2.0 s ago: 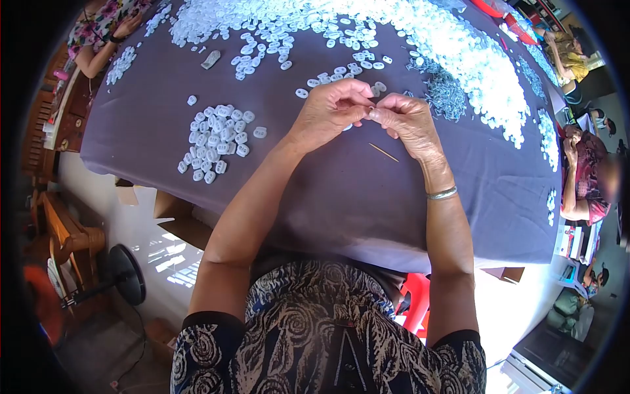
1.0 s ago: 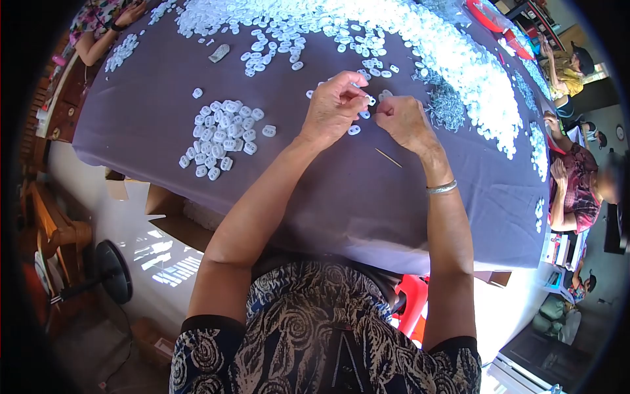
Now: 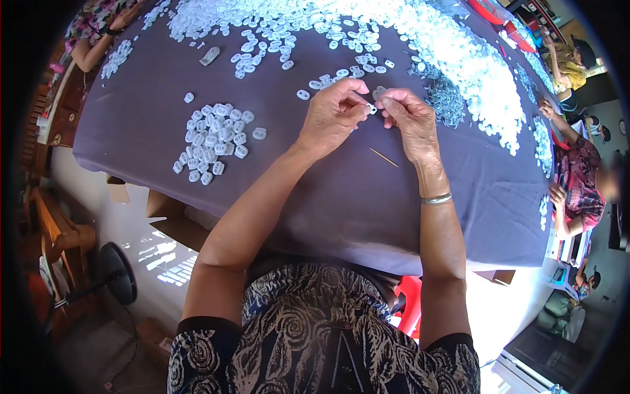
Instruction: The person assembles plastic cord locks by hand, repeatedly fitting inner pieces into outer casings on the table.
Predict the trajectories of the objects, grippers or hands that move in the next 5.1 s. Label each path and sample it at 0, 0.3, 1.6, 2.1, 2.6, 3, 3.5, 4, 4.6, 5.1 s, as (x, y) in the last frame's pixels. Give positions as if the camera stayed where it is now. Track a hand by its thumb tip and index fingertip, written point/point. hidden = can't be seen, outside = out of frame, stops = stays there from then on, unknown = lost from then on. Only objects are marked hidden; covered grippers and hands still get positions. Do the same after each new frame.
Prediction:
white cord lock inner piece: (372, 109) (374, 111) (375, 112) (375, 112) (375, 111) (374, 112) (368, 104) (353, 85) (352, 82) (356, 86)
oval plastic cord lock casing: (347, 131) (347, 131) (347, 131) (347, 131) (347, 131) (347, 131) (347, 131) (347, 131) (360, 131) (370, 132)
right hand: (385, 99)/(381, 97) (382, 101)/(377, 99) (380, 103)/(376, 101) (379, 103)/(375, 101) (380, 103)/(375, 100) (376, 105)/(374, 105) (377, 100)/(375, 102) (365, 113)/(368, 108) (351, 129)/(358, 127) (374, 131)/(376, 126)

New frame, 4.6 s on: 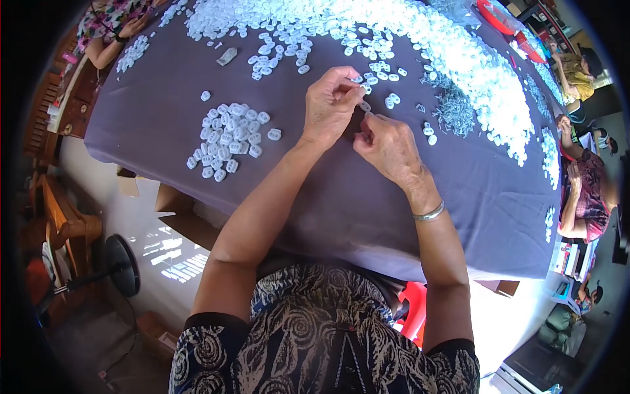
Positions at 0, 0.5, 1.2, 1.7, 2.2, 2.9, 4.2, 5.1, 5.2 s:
white cord lock inner piece: (366, 89) (370, 93) (378, 111) (379, 112) (379, 112) (376, 111) (377, 110) hidden hidden
oval plastic cord lock casing: (372, 138) (382, 138) (384, 99) (384, 100) (383, 100) (377, 105) stops
left hand: (363, 92)/(359, 78) (367, 94)/(363, 79) (375, 111)/(371, 93) (375, 112)/(372, 93) (375, 112)/(372, 93) (373, 111)/(370, 93) (377, 106)/(377, 98) (371, 102)/(380, 94) (370, 95)/(383, 92)
right hand: (363, 134)/(371, 133) (386, 137)/(387, 132) (391, 96)/(387, 95) (390, 99)/(387, 96) (389, 100)/(386, 97) (382, 104)/(382, 104) (375, 116)/(380, 102) (367, 118)/(380, 109) (369, 115)/(379, 105)

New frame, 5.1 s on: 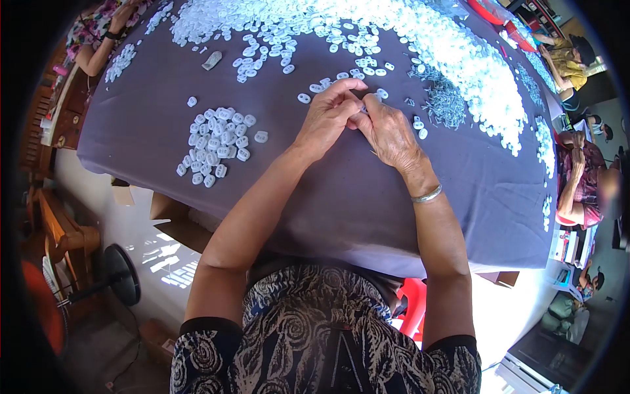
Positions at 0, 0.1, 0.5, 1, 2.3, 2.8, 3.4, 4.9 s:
bunch of plastic cord lock casings: (332, 83) (332, 83) (332, 83) (332, 83) (332, 83) (333, 96) (376, 137) (376, 137)
left hand: (357, 99)/(366, 90) (355, 92)/(368, 88) (348, 94)/(365, 106) (344, 96)/(359, 109) (376, 99)/(368, 122) (299, 58)/(310, 83) (305, 62)/(316, 78) (367, 105)/(369, 97)
right hand: (354, 115)/(367, 106) (355, 112)/(365, 101) (342, 120)/(339, 104) (345, 121)/(337, 109) (303, 55)/(308, 59) (323, 82)/(334, 75) (360, 103)/(363, 98) (377, 104)/(375, 103)

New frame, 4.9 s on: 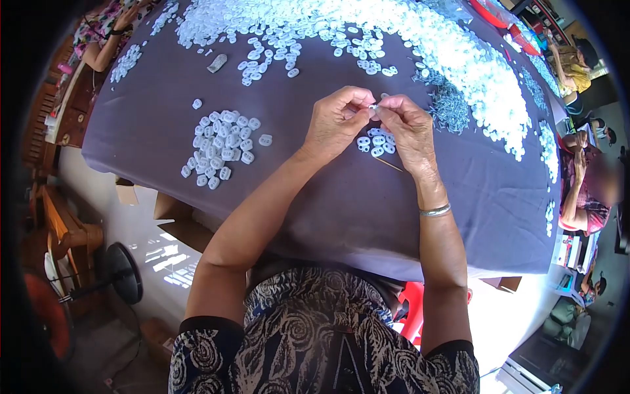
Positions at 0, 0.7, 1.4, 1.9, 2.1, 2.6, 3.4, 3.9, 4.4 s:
left hand: (370, 110)/(373, 101) (370, 105)/(374, 97) (367, 104)/(369, 100) (370, 102)/(374, 103) (370, 103)/(375, 99) (370, 110)/(371, 96) (368, 108)/(367, 92) stops
right hand: (380, 108)/(378, 108) (377, 110)/(377, 107) (374, 112)/(375, 108) (378, 111)/(374, 111) (382, 109)/(382, 112) (379, 112)/(379, 112) (445, 117)/(447, 116) (440, 132)/(444, 130) (395, 101)/(390, 94)

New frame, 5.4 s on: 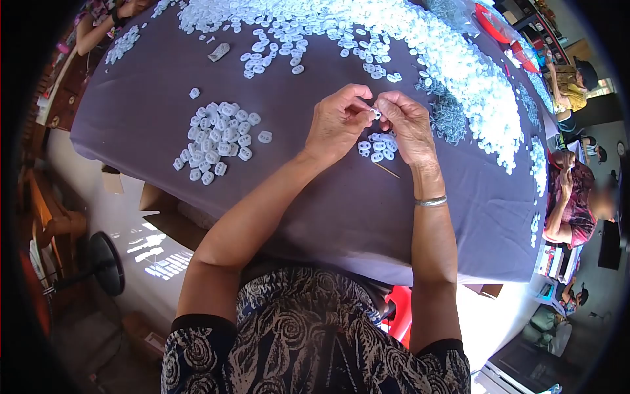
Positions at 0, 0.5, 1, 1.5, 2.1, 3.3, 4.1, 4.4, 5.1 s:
white cord lock inner piece: (376, 114) (376, 114) (374, 115) (371, 110) (364, 99) (355, 89) (356, 91) (362, 97) (376, 117)
oval plastic cord lock casing: hidden hidden hidden hidden hidden hidden (371, 115) (377, 111) (385, 104)
small metal spring: hidden hidden hidden hidden (368, 93) (356, 82) (358, 84) (363, 90) (379, 112)
left hand: (372, 113)/(371, 97) (372, 114)/(371, 97) (371, 115)/(370, 98) (370, 108)/(369, 92) (362, 100)/(361, 86) (353, 91)/(351, 79) (355, 92)/(352, 80) (360, 99)/(358, 86) (373, 118)/(374, 100)
right hand: (381, 101)/(376, 104) (382, 102)/(377, 103) (376, 104)/(374, 106) (373, 99)/(372, 102) (385, 127)/(388, 126) (351, 123)/(354, 118) (374, 116)/(377, 112) (381, 112)/(385, 111) (391, 101)/(386, 104)

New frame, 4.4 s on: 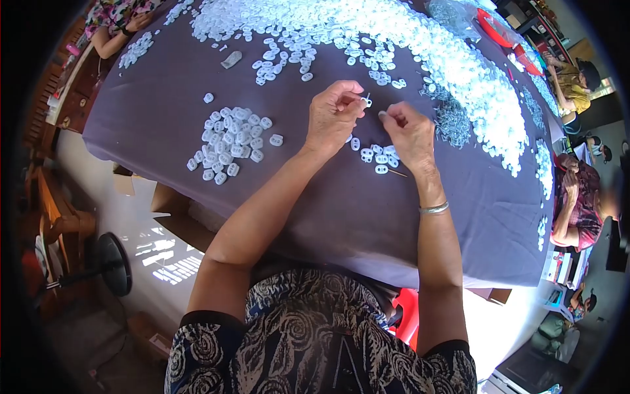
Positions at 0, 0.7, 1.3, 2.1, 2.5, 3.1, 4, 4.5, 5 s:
white cord lock inner piece: (367, 102) (381, 121) (382, 122) (382, 123) (381, 122) (381, 123) (379, 121) (378, 116) (376, 113)
small metal spring: (368, 96) (384, 116) (384, 117) (385, 117) (384, 116) (383, 116) hidden hidden hidden
left hand: (366, 104)/(364, 91) (378, 122)/(379, 105) (376, 121)/(379, 107) (379, 122)/(382, 105) (378, 121)/(382, 105) (377, 122)/(381, 106) (377, 121)/(378, 105) stops
right hand: (386, 116)/(390, 116) (395, 105)/(390, 109) (393, 108)/(389, 112) (394, 109)/(390, 113) (394, 108)/(390, 112) (392, 109)/(389, 112) (384, 115)/(385, 117) (380, 122)/(386, 110) (378, 123)/(380, 102)

